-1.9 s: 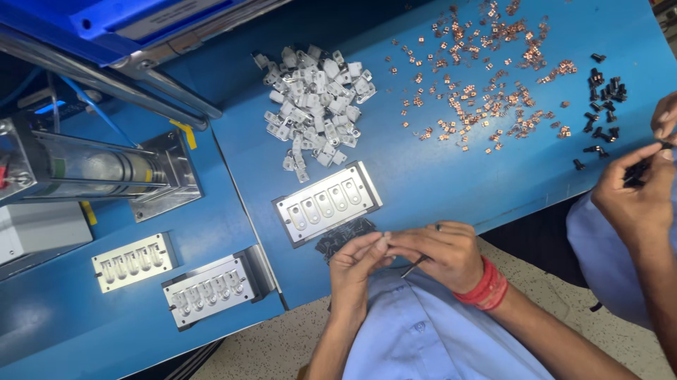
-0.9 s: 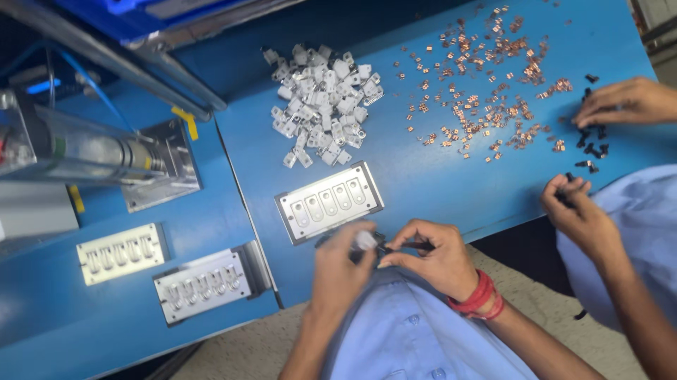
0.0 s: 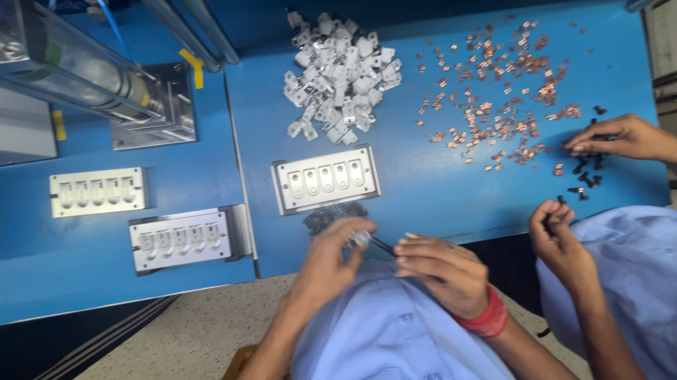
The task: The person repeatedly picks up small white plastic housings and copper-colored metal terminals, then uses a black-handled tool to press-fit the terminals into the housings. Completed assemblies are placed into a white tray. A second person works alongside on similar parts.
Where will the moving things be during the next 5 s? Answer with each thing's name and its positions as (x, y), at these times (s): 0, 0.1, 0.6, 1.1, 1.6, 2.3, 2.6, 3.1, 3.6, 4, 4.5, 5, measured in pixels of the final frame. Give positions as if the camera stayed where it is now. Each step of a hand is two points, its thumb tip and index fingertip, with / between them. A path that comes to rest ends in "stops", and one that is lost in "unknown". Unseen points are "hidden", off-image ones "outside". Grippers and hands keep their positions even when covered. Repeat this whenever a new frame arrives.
black tweezers: (389, 249) (416, 246) (472, 209) (527, 187) (466, 190) (419, 220) (424, 251) (416, 247) (422, 251) (409, 236) (399, 259) (398, 235)
white plastic housing: (360, 239) (311, 200) (287, 183) (299, 183) stops
white plastic housing: hidden hidden hidden hidden hidden hidden (303, 128) (303, 128) (307, 141) (379, 234) (361, 235) (306, 186)
left hand: (361, 241)/(365, 221) (318, 209)/(315, 189) (295, 189)/(287, 166) (369, 253)/(376, 227) (370, 237)/(378, 226) (371, 242)/(369, 233) (374, 241)/(380, 231) (385, 258)/(388, 233) (308, 148)/(305, 133) (382, 241)/(380, 220) (368, 239)/(371, 220) (316, 191)/(308, 173)
right hand: (401, 270)/(406, 257) (412, 255)/(420, 244) (471, 220)/(471, 205) (524, 194)/(534, 187) (468, 199)/(463, 185) (404, 221)/(415, 213) (401, 249)/(405, 242) (396, 258)/(400, 245) (404, 254)/(406, 247) (386, 247)/(395, 236) (411, 279)/(416, 270) (409, 247)/(409, 236)

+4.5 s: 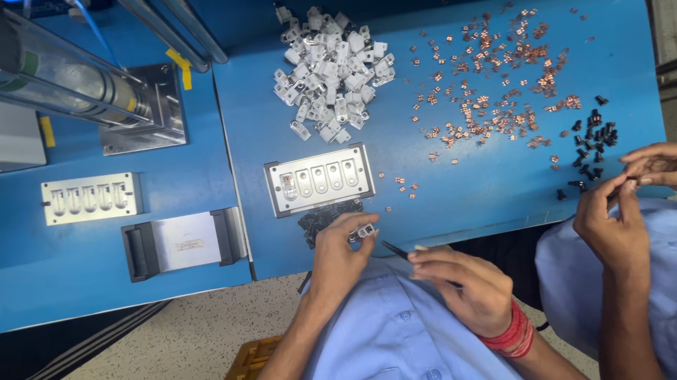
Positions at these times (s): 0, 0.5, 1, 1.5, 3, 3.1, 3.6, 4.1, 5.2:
black tweezers: (404, 254) (402, 230) (448, 220) (405, 206) (424, 243) (431, 240) (409, 227) (402, 243) (394, 180)
white plastic housing: (364, 231) (306, 183) stops
white plastic housing: hidden hidden hidden hidden (320, 142) (342, 185) (374, 229) (367, 227) (326, 178)
left hand: (371, 234)/(373, 215) (316, 188)/(308, 170) (314, 185)/(309, 169) (377, 222)/(371, 209) (336, 140)/(324, 137) (358, 185)/(347, 173) (388, 234)/(387, 215) (371, 235)/(381, 212) (369, 226)/(368, 216)
right hand: (416, 274)/(421, 266) (413, 242)/(413, 231) (436, 219)/(428, 210) (392, 212)/(397, 203) (398, 254)/(406, 245) (401, 252)/(407, 238) (405, 232)/(405, 224) (400, 258)/(401, 246) (384, 189)/(384, 170)

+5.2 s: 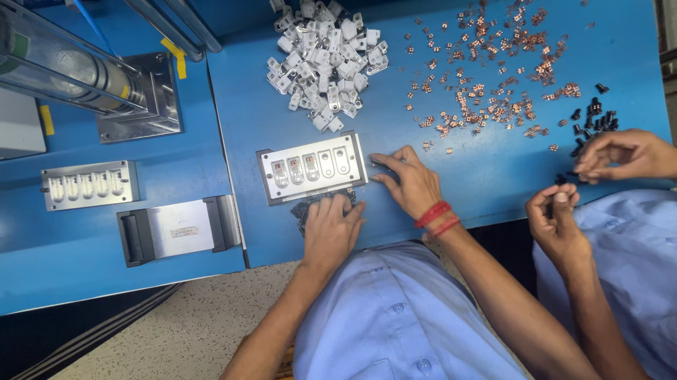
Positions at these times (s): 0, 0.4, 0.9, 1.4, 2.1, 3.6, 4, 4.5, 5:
black tweezers: (385, 169) (408, 199) (410, 218) (437, 223) (428, 205) (432, 218) (431, 199) (418, 200) (415, 223)
white plastic housing: hidden hidden hidden (343, 111) (353, 174) (329, 162) stops
left hand: (358, 216)/(358, 205) (353, 219)/(357, 210) (374, 210)/(381, 206) (336, 124)/(355, 124) (354, 185)/(361, 160) (329, 175)/(311, 150) (359, 203)/(352, 190) (363, 211)/(361, 193) (377, 225)/(382, 215)
right hand: (375, 179)/(375, 159) (392, 206)/(393, 193) (394, 223)/(393, 206) (417, 222)/(422, 206) (405, 207)/(405, 191) (427, 221)/(431, 208) (415, 203)/(420, 194) (393, 202)/(395, 194) (385, 230)/(390, 216)

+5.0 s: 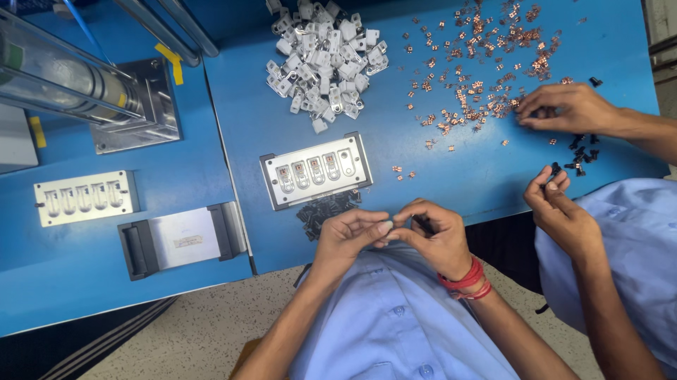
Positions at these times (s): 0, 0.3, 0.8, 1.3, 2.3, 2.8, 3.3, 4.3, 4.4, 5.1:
black tweezers: (422, 224) (423, 224) (450, 223) (418, 208) (432, 229) (453, 238) (432, 238) (409, 233) (424, 231) (395, 199)
five-slot metal tray: (315, 170) (315, 170) (315, 170) (315, 170) (315, 170) (315, 170) (300, 181) (191, 236) (191, 236) hidden
five-slot metal tray: hidden hidden hidden hidden (182, 178) (182, 178) (182, 178) (187, 177) (190, 178) (339, 166)
white plastic housing: (286, 178) (286, 178) (286, 178) (286, 178) (286, 178) (272, 185) (258, 192) hidden hidden hidden
white plastic housing: (300, 174) (300, 174) (300, 174) (300, 174) hidden hidden (277, 188) hidden hidden hidden
white plastic housing: (316, 170) (316, 170) (316, 170) (316, 170) hidden hidden (295, 182) hidden hidden hidden
white plastic housing: (331, 166) (331, 166) (331, 166) (331, 166) hidden hidden (312, 181) hidden hidden hidden
white plastic housing: (319, 125) (319, 125) (329, 128) (381, 217) (342, 163) (348, 166) (330, 176) hidden hidden hidden
left hand: (384, 228)/(388, 218) (393, 215)/(395, 210) (330, 136)/(321, 123) (389, 220)/(393, 198) (354, 169)/(338, 147) (356, 186)/(331, 157) (301, 202)/(298, 191) (195, 194)/(191, 145) (197, 199)/(193, 152) (339, 199)/(342, 133)
right hand: (392, 232)/(396, 219) (402, 228)/(402, 212) (420, 227)/(421, 213) (401, 215)/(399, 211) (425, 233)/(428, 220) (442, 239)/(443, 226) (424, 239)/(420, 229) (399, 236)/(397, 225) (412, 235)/(409, 224) (398, 205)/(398, 193)

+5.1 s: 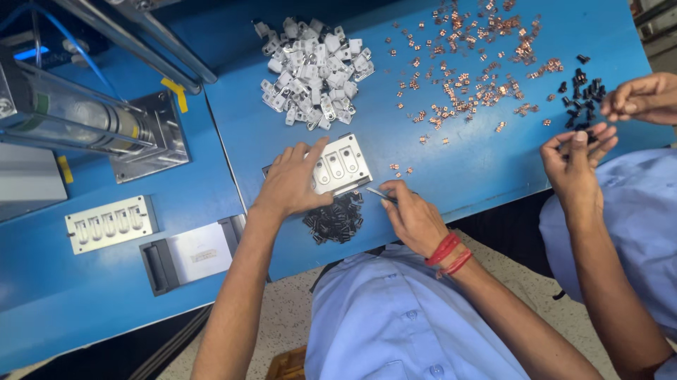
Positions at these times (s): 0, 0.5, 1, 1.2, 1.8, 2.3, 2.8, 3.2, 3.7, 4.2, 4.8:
black tweezers: (381, 195) (382, 185) (384, 190) (398, 187) (401, 198) (406, 202) (433, 198) (409, 191) (403, 206) (388, 238) (367, 232)
white plastic housing: hidden hidden hidden hidden hidden hidden (316, 88) (384, 195) (378, 223) (354, 229) (284, 197)
left hand: (326, 202)/(322, 138) (352, 205)/(343, 192) (367, 208)/(362, 201) (349, 213)/(350, 206) (375, 198)/(372, 196) (391, 196)/(392, 194) (342, 114)/(331, 91) (388, 214)/(386, 186) (381, 231)/(381, 207) (364, 231)/(363, 212) (296, 208)/(290, 189)
right hand: (384, 201)/(383, 189) (398, 188)/(386, 185) (381, 200)/(375, 186) (390, 195)/(391, 185) (389, 205)/(384, 188) (401, 198)/(396, 182) (403, 208)/(409, 192) (382, 210)/(395, 199) (380, 225)/(392, 217) (401, 248)/(401, 240) (375, 239)/(375, 233)

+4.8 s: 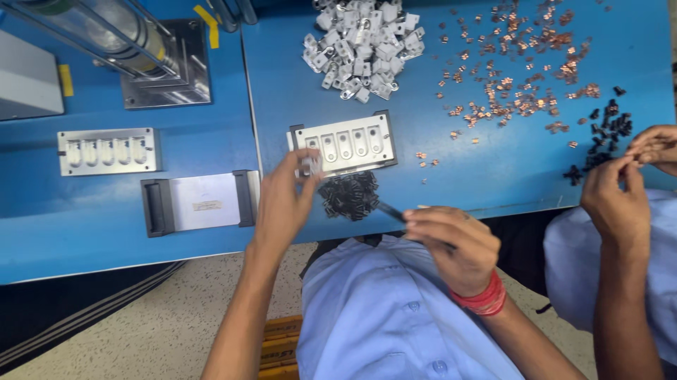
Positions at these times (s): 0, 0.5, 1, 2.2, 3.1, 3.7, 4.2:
black tweezers: (402, 217) (464, 206) (435, 183) (475, 220) (417, 225) (440, 205) (449, 178)
white plastic housing: hidden hidden hidden (344, 92) (372, 206) (331, 152) (318, 156)
left hand: (322, 176)/(319, 155) (305, 180)/(306, 172) (313, 203)/(316, 185) (371, 92)/(365, 80) (389, 208)/(391, 187) (344, 155)/(329, 133) (310, 207)/(314, 195)
right hand: (408, 227)/(412, 220) (455, 210)/(447, 204) (419, 188)/(428, 175) (441, 220)/(452, 207) (421, 239)/(426, 227) (433, 211)/(438, 197) (429, 184)/(437, 171)

